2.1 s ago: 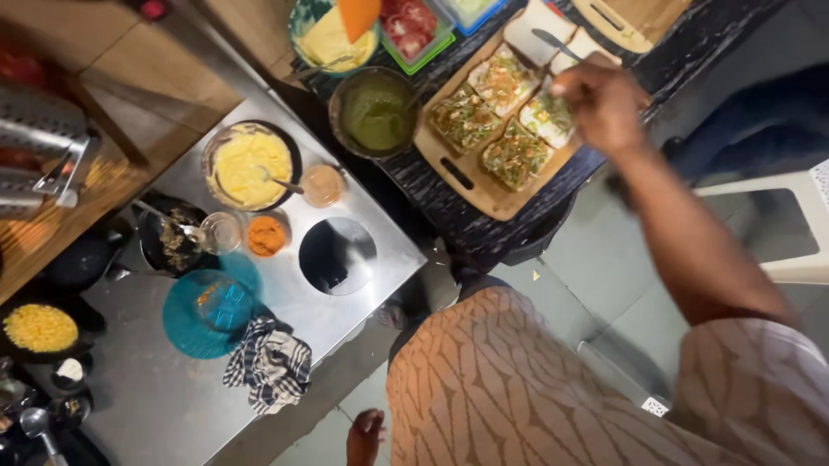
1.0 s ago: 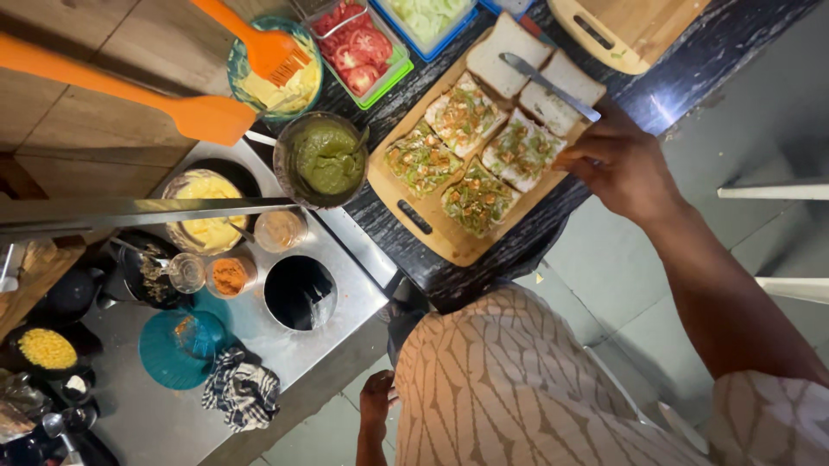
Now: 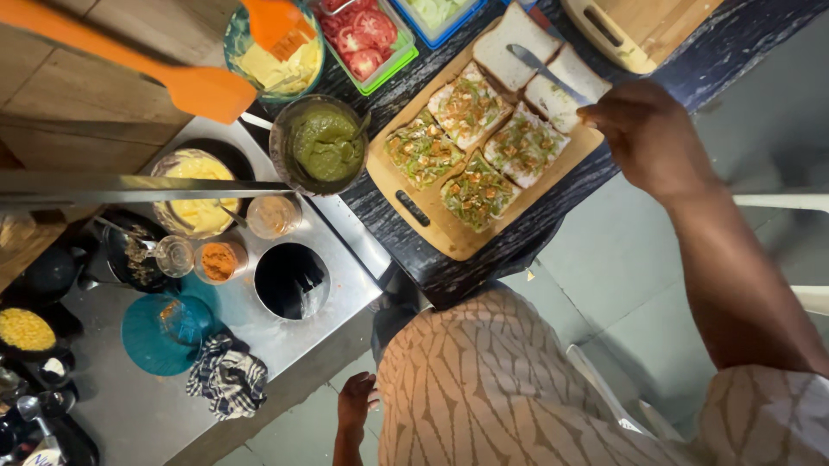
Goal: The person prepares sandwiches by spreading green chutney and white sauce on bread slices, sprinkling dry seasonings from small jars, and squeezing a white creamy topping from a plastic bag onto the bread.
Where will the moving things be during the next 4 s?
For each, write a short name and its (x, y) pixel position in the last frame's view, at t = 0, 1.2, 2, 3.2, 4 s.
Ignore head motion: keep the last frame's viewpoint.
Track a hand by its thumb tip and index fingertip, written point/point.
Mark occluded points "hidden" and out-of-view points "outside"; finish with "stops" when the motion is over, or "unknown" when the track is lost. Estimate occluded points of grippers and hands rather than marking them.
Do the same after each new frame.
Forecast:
left hand: (372, 371)/(370, 368) outside/(327, 457) (337, 426)/(336, 415) (368, 384)/(367, 375) (364, 393)/(363, 385)
right hand: (597, 121)/(590, 121) (241, 255)/(242, 250) (395, 232)/(388, 231) (582, 151)/(585, 149) (571, 138)/(558, 128)

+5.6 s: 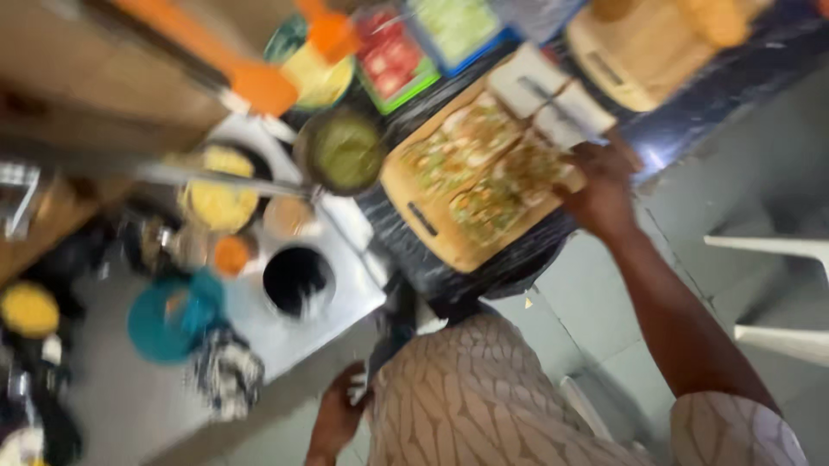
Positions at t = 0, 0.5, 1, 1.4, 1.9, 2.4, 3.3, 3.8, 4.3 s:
black and white checkered cloth: (225, 373) (225, 373) (222, 371) (175, 371) (145, 411) stops
clear jar of tan seasoning: (288, 215) (288, 215) (288, 215) (288, 215) (288, 215) (298, 215) (367, 281) (636, 159) (675, 134)
clear round plastic jar lid: (288, 214) (288, 214) (288, 214) (288, 214) (288, 214) (313, 234) (368, 276) (629, 158) (669, 135)
left hand: (373, 392)/(359, 364) (313, 402)/(300, 397) (207, 393)/(184, 377) (210, 401)/(198, 382) (252, 384)/(231, 358) (294, 211)/(288, 192) (366, 294)/(358, 262) (609, 169)/(613, 136) (641, 147)/(655, 125)

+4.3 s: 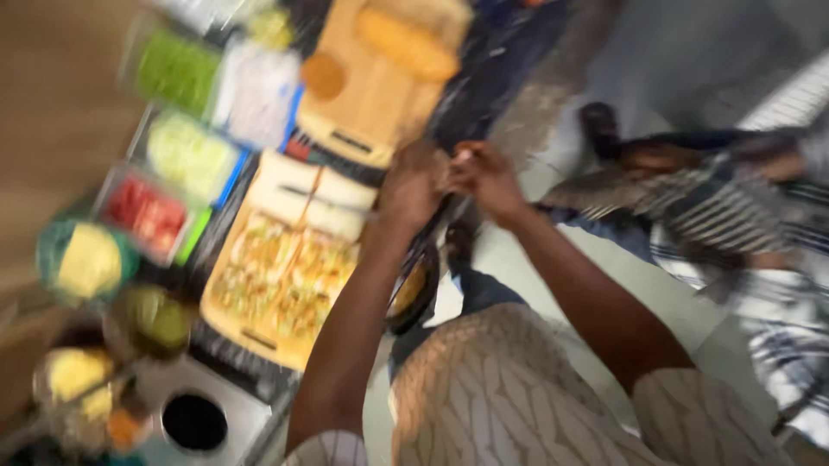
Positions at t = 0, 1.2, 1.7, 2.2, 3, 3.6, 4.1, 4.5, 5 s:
clear jar of tan seasoning: (449, 172) (416, 188) stops
clear round plastic jar lid: (455, 166) (374, 156) stops
left hand: (440, 182)/(441, 156) (376, 435)/(369, 435) (369, 431)/(366, 431) (384, 426)/(380, 424) (387, 421)/(384, 419) (384, 424)/(383, 422) (390, 429)/(390, 427) (379, 421)/(379, 419) (381, 416)/(379, 413)
right hand: (459, 166)/(456, 158) (341, 290)/(338, 284) (321, 288)/(319, 285) (316, 269)/(308, 268) (475, 141)/(480, 139) (296, 258)/(296, 248) (225, 262)/(215, 265) (205, 253)/(205, 251) (444, 147)/(447, 145)

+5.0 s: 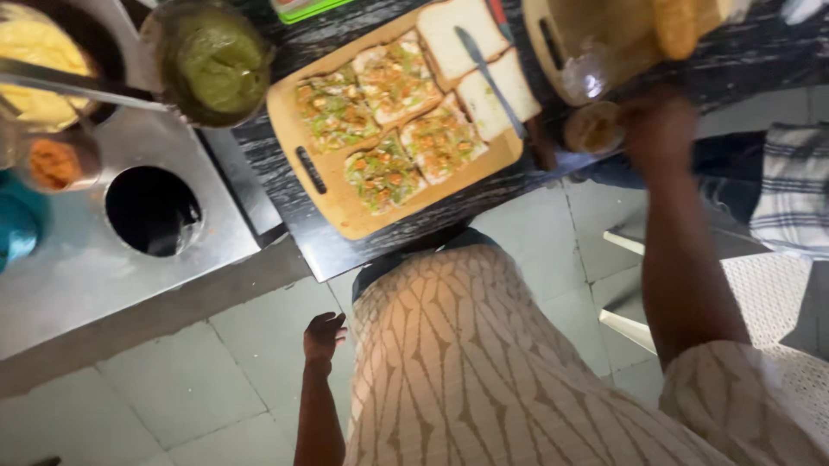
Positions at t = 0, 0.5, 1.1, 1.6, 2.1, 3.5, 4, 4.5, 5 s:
left hand: (344, 311)/(338, 308) (342, 318)/(335, 316) (344, 341)/(337, 340) (345, 337)/(337, 334) (342, 326)/(334, 323) (334, 350)/(329, 349) (337, 338)/(331, 335) (347, 343)/(342, 340) (340, 348)/(335, 343)
right hand: (618, 111)/(622, 112) (583, 132)/(584, 130) (404, 182)/(405, 177) (432, 169)/(434, 165) (608, 130)/(603, 124) (338, 89)/(336, 95) (380, 81)/(369, 78) (359, 112)/(364, 108) (621, 134)/(622, 132)

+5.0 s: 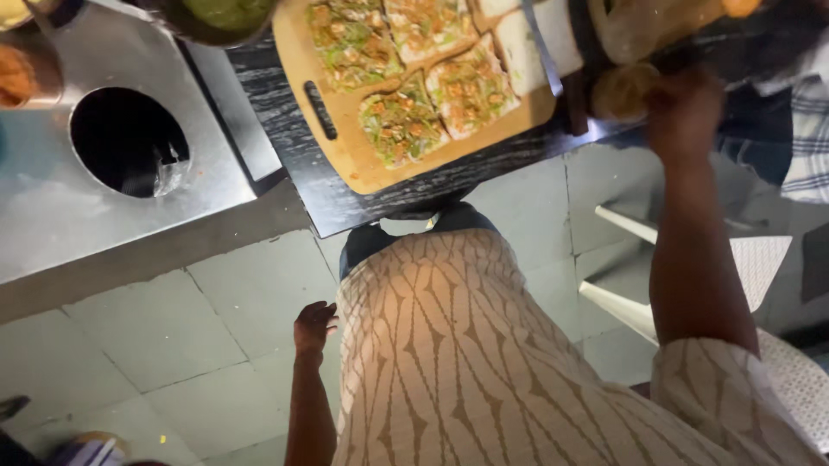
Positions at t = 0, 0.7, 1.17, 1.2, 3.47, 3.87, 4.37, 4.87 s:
small spice shaker with pink cap: hidden hidden hidden hidden hidden (377, 158) (409, 186) (495, 179)
left hand: (333, 305)/(327, 299) (341, 306)/(333, 301) (327, 295)/(319, 289) (327, 295)/(319, 289) (254, 203)/(174, 172) (377, 172)/(353, 122) (418, 188)/(400, 156) (443, 227)/(421, 169)
right hand: (657, 97)/(659, 95) (643, 90)/(664, 88) (407, 65)/(386, 42) (406, 64)/(390, 43) unknown

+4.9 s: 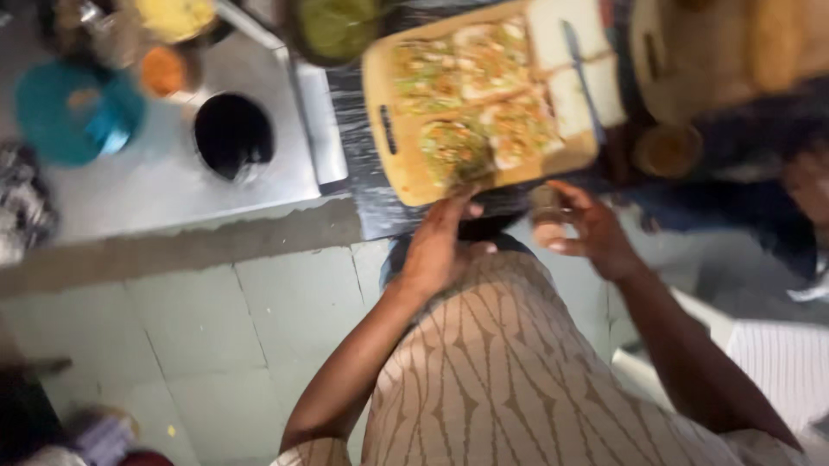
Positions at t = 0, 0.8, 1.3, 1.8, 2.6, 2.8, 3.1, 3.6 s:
black and white checkered cloth: (22, 207) (22, 207) (22, 207) outside outside stops
small spice shaker with pink cap: (548, 217) hidden hidden hidden (445, 287) (463, 286) (530, 263) (579, 223)
left hand: (493, 252)/(481, 196) (412, 249)/(404, 240) (101, 188)/(78, 182) (40, 168)/outside (260, 243)/(263, 233) (292, 243)/(290, 226) (324, 238)/(321, 226) (377, 140)/(367, 135)
right hand: (554, 247)/(550, 190) (633, 215)/(635, 178) (510, 227)/(522, 191) (454, 206)/(473, 173) (437, 311)/(457, 269) (458, 307)/(474, 269) (524, 287)/(538, 243) (584, 246)/(584, 189)

